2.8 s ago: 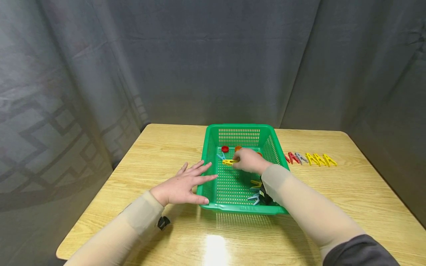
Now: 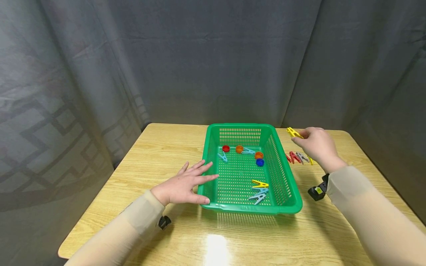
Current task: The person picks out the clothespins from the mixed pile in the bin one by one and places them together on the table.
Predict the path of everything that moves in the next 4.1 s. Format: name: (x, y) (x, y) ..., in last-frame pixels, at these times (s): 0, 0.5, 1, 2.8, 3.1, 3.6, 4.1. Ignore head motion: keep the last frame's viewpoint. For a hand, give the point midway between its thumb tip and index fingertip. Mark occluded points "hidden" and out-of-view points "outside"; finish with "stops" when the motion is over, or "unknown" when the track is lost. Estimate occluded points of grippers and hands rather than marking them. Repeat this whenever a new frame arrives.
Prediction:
yellow clothespin: (294, 133) (298, 146) (294, 157) hidden (293, 171) stops
right hand: (300, 138) (304, 151) (300, 163) unknown

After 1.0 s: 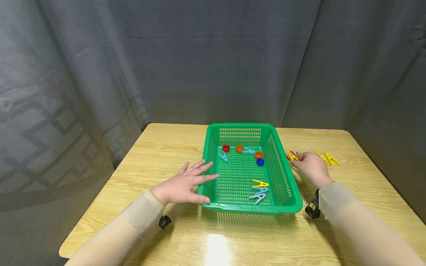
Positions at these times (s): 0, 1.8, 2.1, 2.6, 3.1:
yellow clothespin: (294, 157) hidden (293, 170) stops

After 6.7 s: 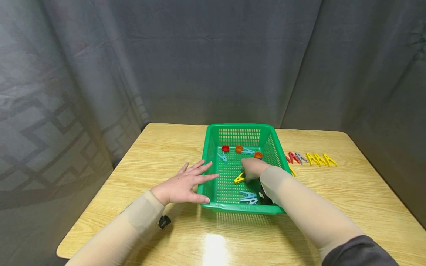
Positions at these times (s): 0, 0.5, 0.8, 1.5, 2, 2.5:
yellow clothespin: (240, 178) (239, 178) (237, 175) (234, 170) (231, 160) (232, 151)
right hand: (249, 178) (246, 179) (244, 179) (241, 173) (237, 162) (237, 154)

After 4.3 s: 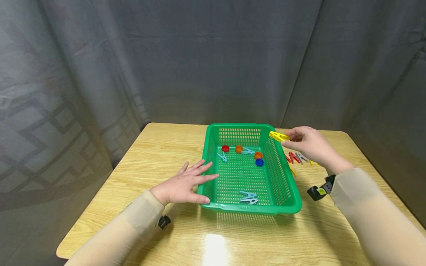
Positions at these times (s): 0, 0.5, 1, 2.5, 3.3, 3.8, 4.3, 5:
yellow clothespin: hidden (299, 137) (303, 146) (299, 169) stops

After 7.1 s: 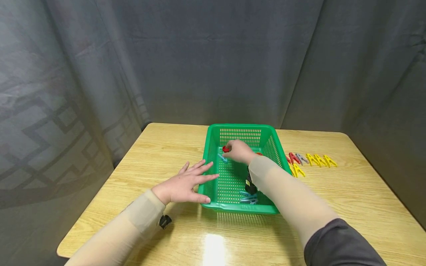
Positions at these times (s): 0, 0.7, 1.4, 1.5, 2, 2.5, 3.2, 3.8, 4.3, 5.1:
light blue clothespin: (223, 157) (223, 157) (227, 164) (228, 164) (230, 165) (233, 167) (233, 165) (233, 166) (232, 164) (228, 155)
right hand: (227, 153) (225, 164) (231, 167) (232, 168) (233, 170) (240, 170) (242, 169) (243, 169) (243, 167) (234, 157)

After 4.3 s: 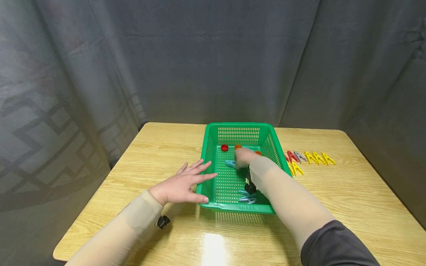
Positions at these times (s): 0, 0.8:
light blue clothespin: (231, 163) (227, 154)
right hand: (241, 166) (232, 156)

